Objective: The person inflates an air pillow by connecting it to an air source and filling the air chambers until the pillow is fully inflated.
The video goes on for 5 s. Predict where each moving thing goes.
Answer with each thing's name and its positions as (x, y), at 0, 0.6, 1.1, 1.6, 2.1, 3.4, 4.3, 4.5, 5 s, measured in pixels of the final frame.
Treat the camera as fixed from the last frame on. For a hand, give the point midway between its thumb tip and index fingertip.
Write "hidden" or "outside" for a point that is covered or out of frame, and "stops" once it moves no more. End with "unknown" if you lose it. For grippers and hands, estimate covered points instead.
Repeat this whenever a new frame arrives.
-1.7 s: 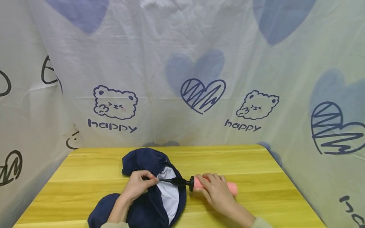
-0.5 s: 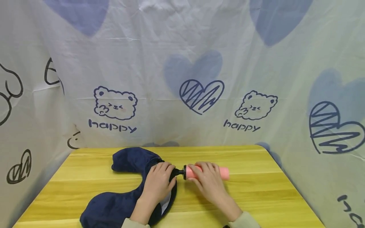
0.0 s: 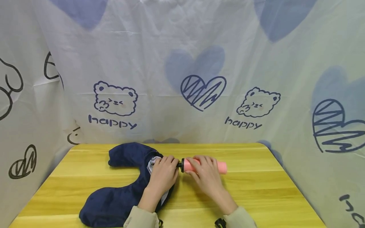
navy U-shaped air pillow: (141, 185) (142, 182) (139, 182) (134, 181) (139, 182) (137, 181) (139, 182) (136, 181) (135, 182)
pink and black hand pump: (192, 165) (191, 163) (193, 161) (201, 157) (193, 162) (196, 160) (194, 161) (197, 160) (198, 161)
left hand: (177, 163) (176, 161) (175, 161) (171, 158) (177, 160) (175, 159) stops
right hand: (185, 162) (184, 160) (188, 158) (200, 155) (187, 159) (194, 157) (190, 158) (196, 157) (197, 157)

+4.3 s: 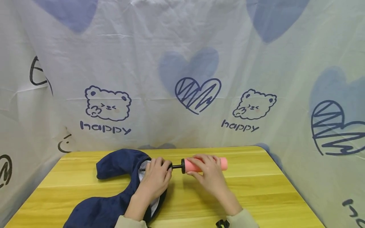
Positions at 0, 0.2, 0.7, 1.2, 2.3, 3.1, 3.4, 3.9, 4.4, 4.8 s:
navy U-shaped air pillow: (132, 189) (129, 189) (128, 189) (134, 190) (128, 189) (134, 189) (132, 189) (124, 189) (134, 191) (132, 190)
pink and black hand pump: (190, 166) (193, 165) (194, 165) (188, 168) (196, 164) (189, 168) (191, 166) (198, 161) (188, 167) (189, 166)
right hand: (186, 163) (192, 162) (194, 162) (182, 165) (195, 161) (184, 165) (188, 163) (198, 159) (182, 165) (184, 164)

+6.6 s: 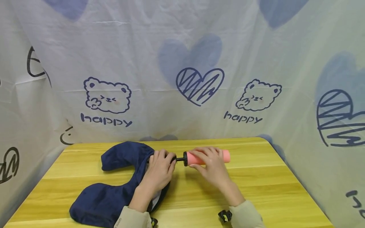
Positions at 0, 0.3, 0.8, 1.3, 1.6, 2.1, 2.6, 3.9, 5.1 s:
right hand: (188, 156) (196, 155) (194, 154) (184, 158) (185, 157) (199, 153) (199, 154) (190, 157) (182, 159)

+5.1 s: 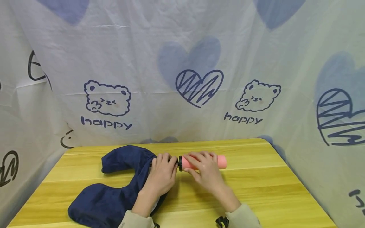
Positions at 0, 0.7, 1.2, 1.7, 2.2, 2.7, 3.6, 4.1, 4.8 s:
pink and black hand pump: (190, 163) (192, 161) (199, 157) (191, 164) (191, 163) (198, 160) (190, 166) (192, 164) (198, 160)
left hand: (176, 162) (173, 160) (168, 158) (177, 162) (177, 161) (172, 159) (178, 164) (177, 162) (173, 159)
right hand: (183, 160) (188, 158) (200, 155) (185, 160) (186, 160) (196, 157) (184, 162) (188, 161) (197, 157)

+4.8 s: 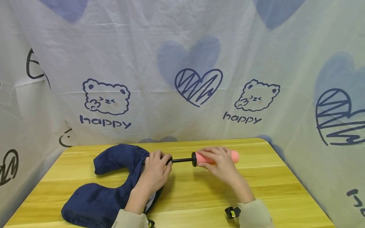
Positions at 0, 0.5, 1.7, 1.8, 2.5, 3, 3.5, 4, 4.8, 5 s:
pink and black hand pump: (197, 159) (190, 164) (200, 157) (196, 159) (190, 163) (196, 158) (194, 160) (191, 163) (196, 158) (198, 157)
right hand: (196, 156) (183, 161) (199, 155) (194, 156) (184, 159) (195, 156) (191, 157) (184, 160) (196, 155) (198, 154)

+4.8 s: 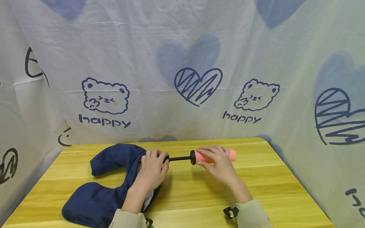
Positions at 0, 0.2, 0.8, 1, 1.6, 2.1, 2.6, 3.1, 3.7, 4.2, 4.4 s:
pink and black hand pump: (196, 157) (198, 156) (190, 163) (189, 163) (194, 159) (194, 159) (189, 163) (191, 161) (197, 156) (190, 163) (189, 163)
left hand: (168, 156) (167, 156) (177, 161) (177, 160) (170, 157) (169, 157) (177, 161) (173, 159) (166, 156) (176, 162) (176, 161)
right hand: (195, 154) (198, 154) (183, 160) (183, 160) (193, 156) (193, 155) (182, 160) (187, 158) (197, 154) (182, 160) (182, 160)

